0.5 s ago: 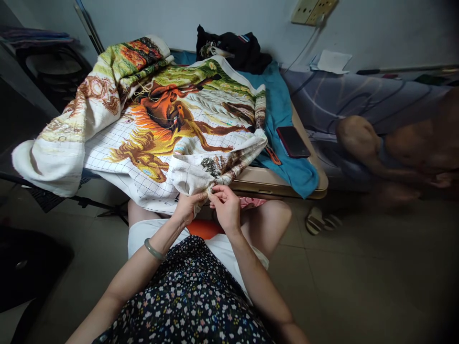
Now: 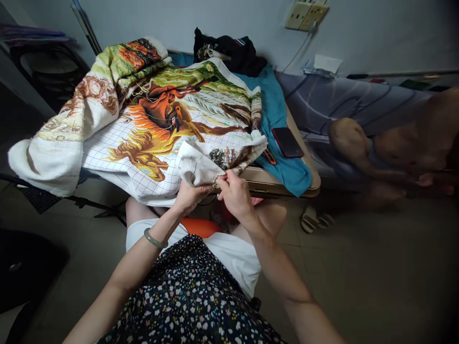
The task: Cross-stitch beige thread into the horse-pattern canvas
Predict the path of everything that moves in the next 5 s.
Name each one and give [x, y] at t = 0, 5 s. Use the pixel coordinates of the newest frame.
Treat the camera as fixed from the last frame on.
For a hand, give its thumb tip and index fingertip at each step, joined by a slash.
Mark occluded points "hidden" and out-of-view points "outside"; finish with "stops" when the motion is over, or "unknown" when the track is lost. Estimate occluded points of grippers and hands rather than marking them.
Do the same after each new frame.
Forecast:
horse-pattern cross-stitch canvas: [162, 124] [172, 129]
left hand: [216, 187]/[211, 175] [220, 229]/[230, 223]

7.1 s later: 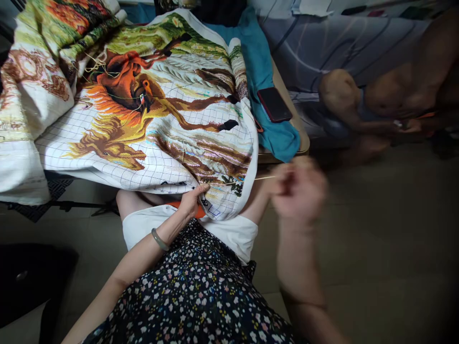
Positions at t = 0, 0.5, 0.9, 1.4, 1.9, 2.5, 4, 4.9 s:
needle with beige thread: [273, 177] [235, 185] [214, 189] [213, 189] [210, 190] [207, 192] hidden [212, 189]

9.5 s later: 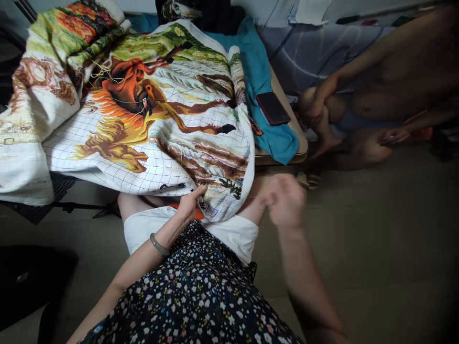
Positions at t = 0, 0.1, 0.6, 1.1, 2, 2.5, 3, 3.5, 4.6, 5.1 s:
needle with beige thread: [237, 187] [224, 189] [213, 191] [210, 192] [213, 189] [351, 174] [275, 187] [212, 191] [208, 192] [208, 193]

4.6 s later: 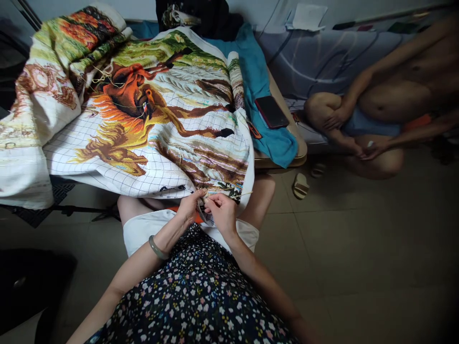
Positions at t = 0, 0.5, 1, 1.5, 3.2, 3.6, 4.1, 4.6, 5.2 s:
needle with beige thread: [207, 196] [208, 196] [214, 190] [219, 187] [229, 192] [215, 194] [212, 194] [208, 197] [208, 197]
right hand: [208, 199]/[207, 200] [209, 198]/[207, 200] [214, 191]/[218, 185] [224, 188]/[222, 189] [234, 193]/[230, 190] [217, 198]/[212, 197] [213, 198]/[211, 199] stops

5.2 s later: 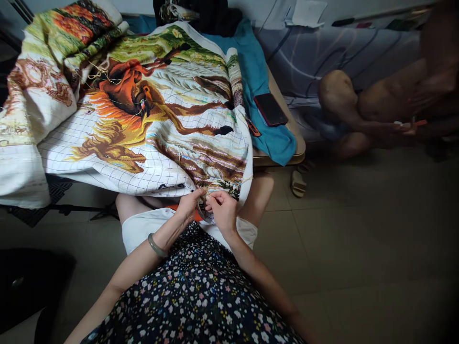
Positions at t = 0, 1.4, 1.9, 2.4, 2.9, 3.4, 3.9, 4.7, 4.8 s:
needle with beige thread: [207, 195] [251, 187] [268, 195] [284, 203] [213, 194] [209, 194] [206, 196] [211, 189] [211, 189]
right hand: [209, 196]/[210, 197] [256, 188]/[254, 188] unknown

